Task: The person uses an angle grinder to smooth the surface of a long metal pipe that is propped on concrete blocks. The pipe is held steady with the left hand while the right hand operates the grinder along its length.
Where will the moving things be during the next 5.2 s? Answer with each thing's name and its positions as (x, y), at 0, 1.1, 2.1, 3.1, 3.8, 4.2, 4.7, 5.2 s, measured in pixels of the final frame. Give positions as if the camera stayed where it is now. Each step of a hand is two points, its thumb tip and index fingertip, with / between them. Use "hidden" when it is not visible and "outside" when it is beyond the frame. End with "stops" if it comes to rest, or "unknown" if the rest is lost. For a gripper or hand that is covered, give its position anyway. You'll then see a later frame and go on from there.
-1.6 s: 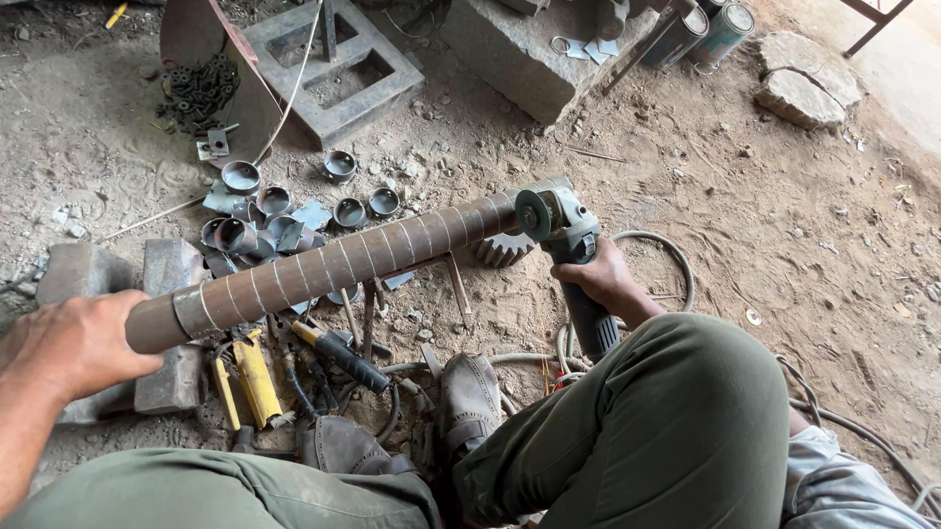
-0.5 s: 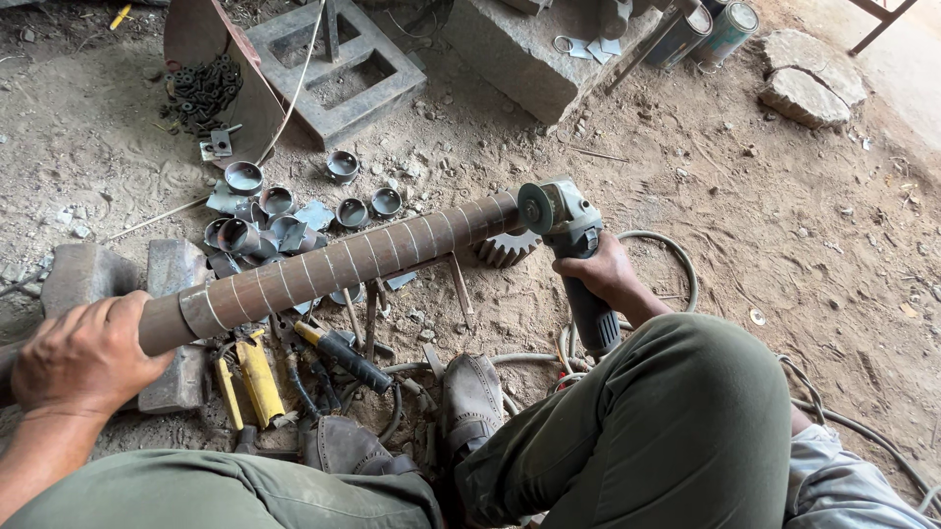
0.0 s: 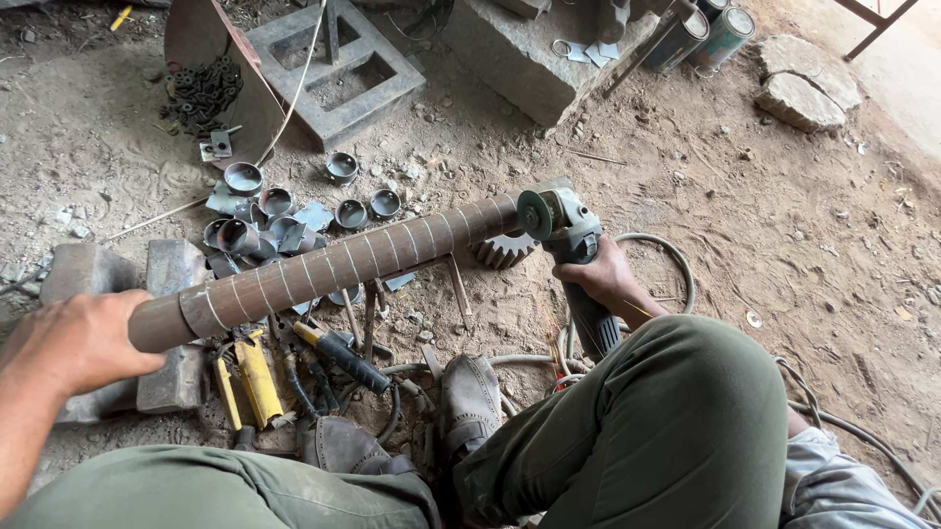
left hand: (158, 361)/(149, 308) (168, 353)/(140, 293) (164, 349)/(136, 305) (164, 361)/(143, 304) (170, 343)/(137, 288) (166, 360)/(147, 305) (169, 352)/(138, 303) (166, 361)/(156, 313)

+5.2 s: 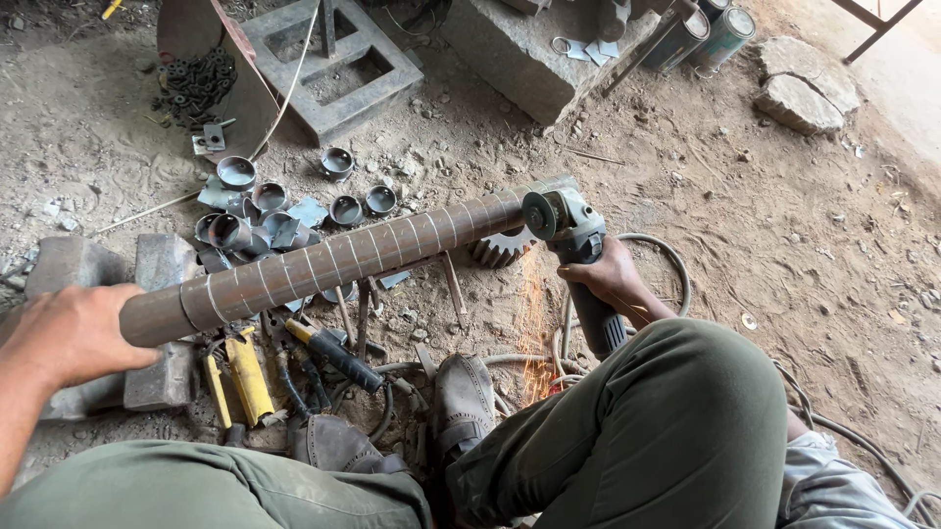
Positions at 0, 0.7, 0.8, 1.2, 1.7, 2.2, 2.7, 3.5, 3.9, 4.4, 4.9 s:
angle grinder: (584, 269) (582, 264) (582, 263) (581, 262) (581, 265) (584, 263) (583, 262) (588, 277) (607, 272) stops
left hand: (156, 357)/(146, 308) (157, 348)/(134, 297) (158, 349)/(133, 299) (155, 339)/(128, 302) (146, 355)/(135, 299) (158, 347)/(126, 298) (154, 335)/(124, 296) (161, 337)/(128, 291) (152, 349)/(153, 301) (158, 349)/(157, 294) (150, 348)/(152, 290)
right hand: (559, 271)/(570, 255) (556, 265)/(569, 250) (556, 265)/(569, 249) (555, 264)/(569, 248) (555, 266)/(568, 255) (557, 263)/(570, 248) (555, 261)/(570, 245) (565, 278)/(569, 264) (584, 266)/(590, 258) (594, 263)/(600, 259) (595, 264)/(601, 261)

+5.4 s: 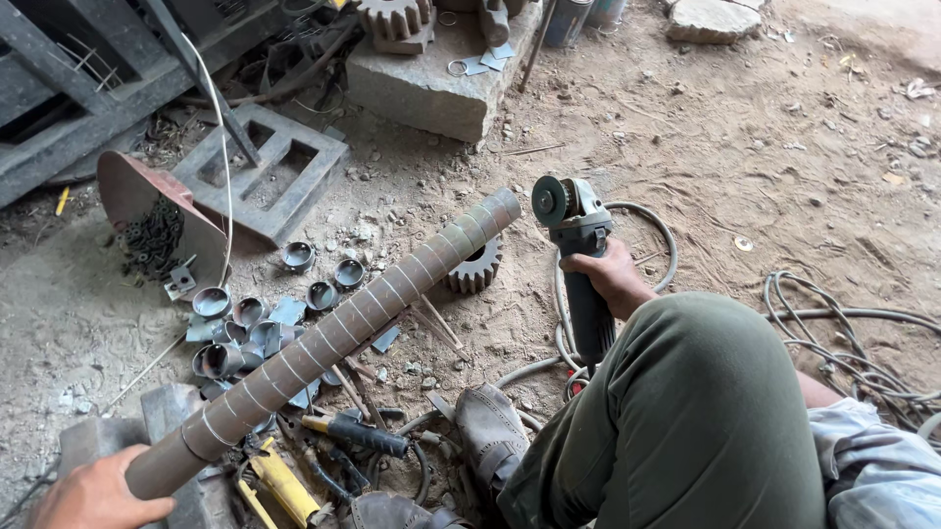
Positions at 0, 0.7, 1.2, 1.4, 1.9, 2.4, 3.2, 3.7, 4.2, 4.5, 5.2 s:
long rusty metal pipe with white marks: (306, 356) (296, 371) stops
angle grinder: (582, 264) (548, 286) (545, 284) (543, 285) (550, 281) (552, 281) (552, 278) (553, 274) stops
left hand: (183, 502)/(168, 452) (190, 500)/(178, 449) (189, 504)/(176, 452) (187, 506)/(174, 454) (191, 504)/(178, 448) (194, 504)/(179, 449) (194, 505)/(175, 450) (200, 500)/(175, 445) (202, 497)/(167, 445) (203, 496)/(164, 448) (193, 478)/(158, 451)
right hand: (559, 260)/(565, 254) (530, 295)/(537, 272) (517, 294)/(530, 270) (513, 293)/(525, 268) (527, 291)/(540, 266) (530, 291)/(539, 269) (531, 290)/(540, 270) (530, 286)/(540, 264) (533, 286)/(541, 267) (533, 283)/(542, 265) (531, 281)/(541, 258)

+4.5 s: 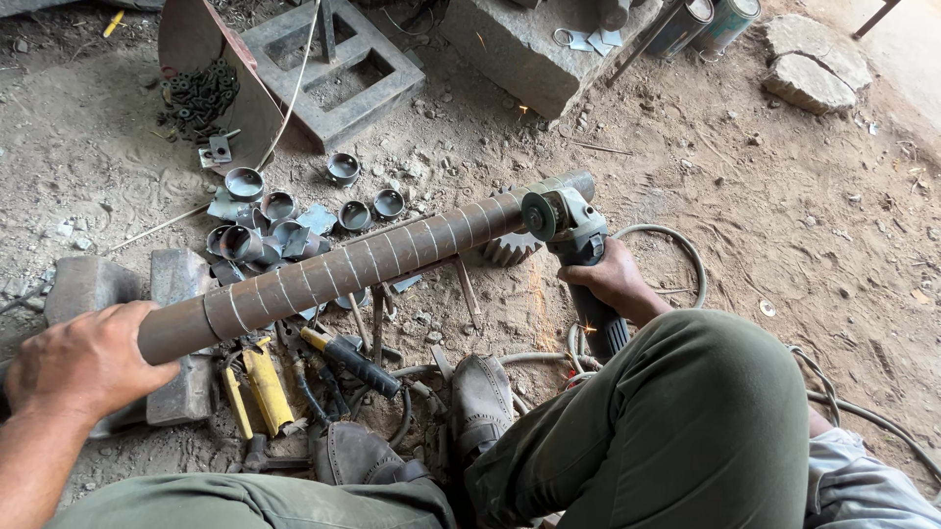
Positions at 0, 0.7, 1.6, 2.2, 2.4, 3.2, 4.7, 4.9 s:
left hand: (177, 369)/(151, 309) (172, 349)/(146, 310) (174, 376)/(155, 319) (174, 371)/(148, 312) (173, 357)/(145, 314) (176, 372)/(151, 311) (185, 371)/(152, 306) (187, 370)/(152, 307)

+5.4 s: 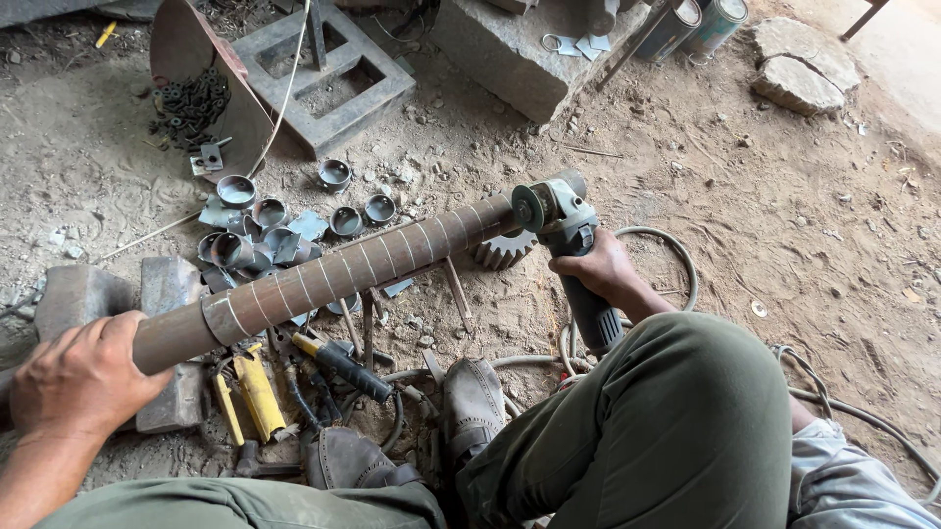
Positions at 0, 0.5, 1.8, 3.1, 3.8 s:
left hand: (172, 358)/(135, 310) (178, 375)/(150, 329) (174, 369)/(141, 322) stops

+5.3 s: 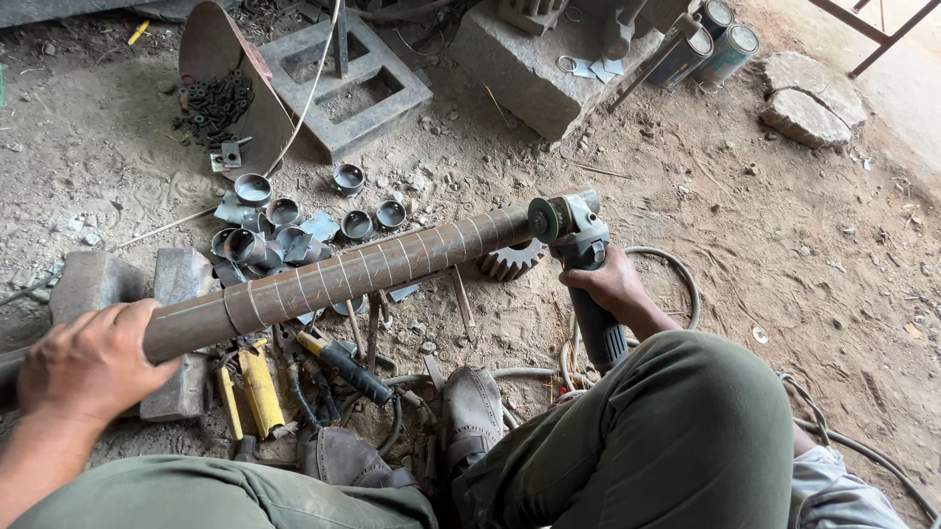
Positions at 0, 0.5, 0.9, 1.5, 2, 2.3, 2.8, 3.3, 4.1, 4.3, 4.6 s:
angle grinder: (585, 276) (587, 277) (587, 274) (585, 276) (587, 275) (587, 274) (588, 279) (588, 283) (620, 287) (626, 289) (626, 294)
left hand: (176, 360)/(148, 305) (176, 364)/(146, 314) (174, 360)/(143, 314) (177, 364)/(152, 313) (176, 359)/(142, 319) (172, 354)/(144, 313) (179, 356)/(148, 311) (179, 356)/(151, 307) (171, 358)/(153, 307) (164, 355)/(161, 312) (179, 357)/(182, 329)
right hand: (565, 279)/(575, 265) (566, 279)/(578, 268) (567, 277)/(578, 268) (564, 279)/(578, 266) (566, 278)/(580, 265) (566, 276)/(580, 266) (567, 282)/(579, 271) (569, 285)/(580, 271) (607, 278)/(608, 275) (614, 278)/(618, 274) (614, 281)/(624, 276)

